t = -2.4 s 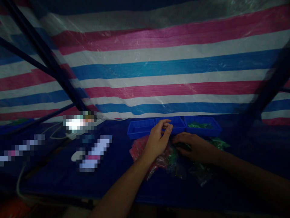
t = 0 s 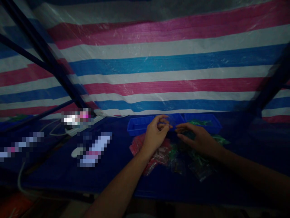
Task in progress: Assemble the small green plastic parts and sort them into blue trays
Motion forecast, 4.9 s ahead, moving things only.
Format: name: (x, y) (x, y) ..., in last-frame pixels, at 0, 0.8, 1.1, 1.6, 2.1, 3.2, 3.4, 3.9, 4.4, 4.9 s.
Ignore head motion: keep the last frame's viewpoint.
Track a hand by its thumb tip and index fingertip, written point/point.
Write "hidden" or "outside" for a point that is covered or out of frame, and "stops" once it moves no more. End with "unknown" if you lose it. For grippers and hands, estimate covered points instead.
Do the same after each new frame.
left hand: (169, 124)/(168, 117) (169, 122)/(166, 121) (166, 121)/(165, 120) (166, 122)/(164, 119) (167, 122)/(165, 116) (176, 131)/(174, 124) (176, 131)/(173, 125) (174, 125)/(175, 124) (176, 131)/(176, 129) (175, 130)/(171, 125)
right hand: (179, 136)/(176, 128) (180, 165)/(175, 156) (177, 153)/(173, 144) (174, 144)/(161, 139) (173, 143)/(162, 142) (184, 124)/(182, 121) stops

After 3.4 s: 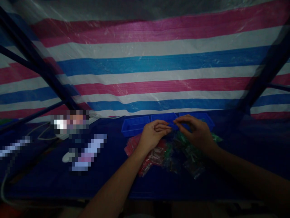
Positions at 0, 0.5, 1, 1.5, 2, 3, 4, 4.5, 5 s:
left hand: (171, 131)/(168, 125) (168, 125)/(170, 124) (171, 131)/(171, 129) (170, 130)/(166, 126) (169, 128)/(169, 121) (169, 129)/(170, 126) (172, 131)/(170, 128) (172, 132)/(171, 128) (173, 132)/(173, 129)

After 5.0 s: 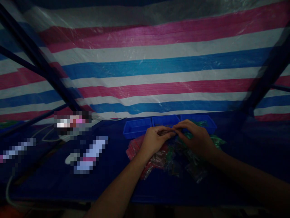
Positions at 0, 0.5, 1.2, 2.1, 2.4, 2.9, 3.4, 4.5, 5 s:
small clear plastic bag: (174, 130) (176, 128) (174, 130) (175, 129) (175, 128) (175, 129) (175, 129) (169, 125) (169, 125)
left hand: (175, 134)/(175, 131) (174, 133)/(172, 132) (173, 132)/(171, 132) (173, 132)/(174, 131) (173, 131)/(173, 128) (175, 133)/(175, 130) (174, 133)/(175, 131) (162, 122)/(158, 115) (163, 123)/(161, 117)
right hand: (178, 132)/(174, 129) (182, 127)/(180, 126) (179, 133)/(175, 131) (176, 132)/(174, 125) (178, 128)/(178, 123) (177, 129)/(178, 124) (177, 129)/(178, 123) (177, 131)/(170, 127) (172, 153)/(166, 146)

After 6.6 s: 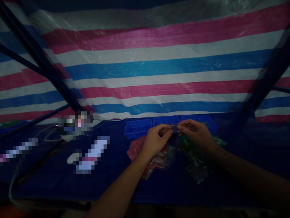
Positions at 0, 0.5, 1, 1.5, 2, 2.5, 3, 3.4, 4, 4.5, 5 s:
small clear plastic bag: (175, 129) (173, 130) (172, 131) (171, 130) (173, 130) (172, 129) (173, 130) (172, 130) (169, 125) stops
left hand: (174, 132)/(174, 129) (173, 134)/(174, 133) (172, 137)/(172, 137) (171, 135)/(171, 138) (169, 126)/(174, 128) (172, 131)/(170, 126) (173, 132)/(173, 130) (170, 130)/(169, 128) (164, 124)/(161, 120) (165, 126)/(163, 121) (165, 126)/(164, 122)
right hand: (178, 127)/(179, 126) (176, 132)/(177, 128) (176, 132)/(177, 126) (176, 131)/(178, 124) (177, 133)/(178, 129) (176, 132)/(178, 124) (178, 132)/(177, 127) (181, 130)/(176, 127) (177, 133)/(171, 128) (172, 161)/(165, 146) (172, 150)/(169, 146)

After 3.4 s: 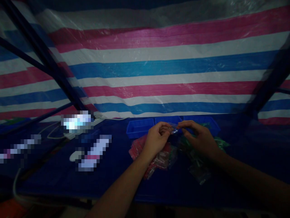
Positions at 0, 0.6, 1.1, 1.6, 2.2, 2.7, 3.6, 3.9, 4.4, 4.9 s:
small clear plastic bag: hidden hidden hidden (173, 149) (174, 136) (174, 130) stops
left hand: (172, 130)/(172, 128) (166, 124)/(163, 119) (167, 125)/(165, 121) (167, 125)/(166, 122) (172, 127)/(171, 124) (176, 134)/(173, 124) (177, 134)/(175, 130) (177, 133)/(177, 131) (175, 131)/(176, 130) (176, 133)/(175, 126)
right hand: (183, 131)/(178, 127) (179, 133)/(173, 128) (174, 161)/(167, 146) (174, 150)/(171, 146) (178, 137)/(176, 132) (178, 132)/(180, 124) (179, 133)/(179, 126) (178, 133)/(179, 127) (180, 129)/(182, 127) (179, 132)/(179, 130)

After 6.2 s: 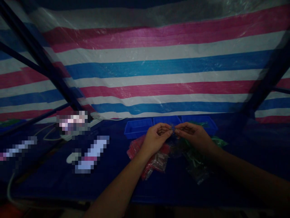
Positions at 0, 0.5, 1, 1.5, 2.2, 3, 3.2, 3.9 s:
small clear plastic bag: hidden hidden hidden hidden hidden hidden (174, 151) (173, 132)
left hand: (174, 132)/(171, 129) (174, 132)/(174, 132) (174, 131)/(174, 132) (174, 131)/(174, 130) (171, 129)/(171, 126) (161, 125)/(165, 124) (162, 126)/(166, 125) (180, 140)/(178, 130)
right hand: (176, 132)/(176, 129) (177, 132)/(176, 130) (177, 132)/(176, 131) (177, 131)/(176, 131) (179, 132)/(173, 131) (173, 156)/(168, 148) (174, 157)/(167, 149) (177, 132)/(178, 129)

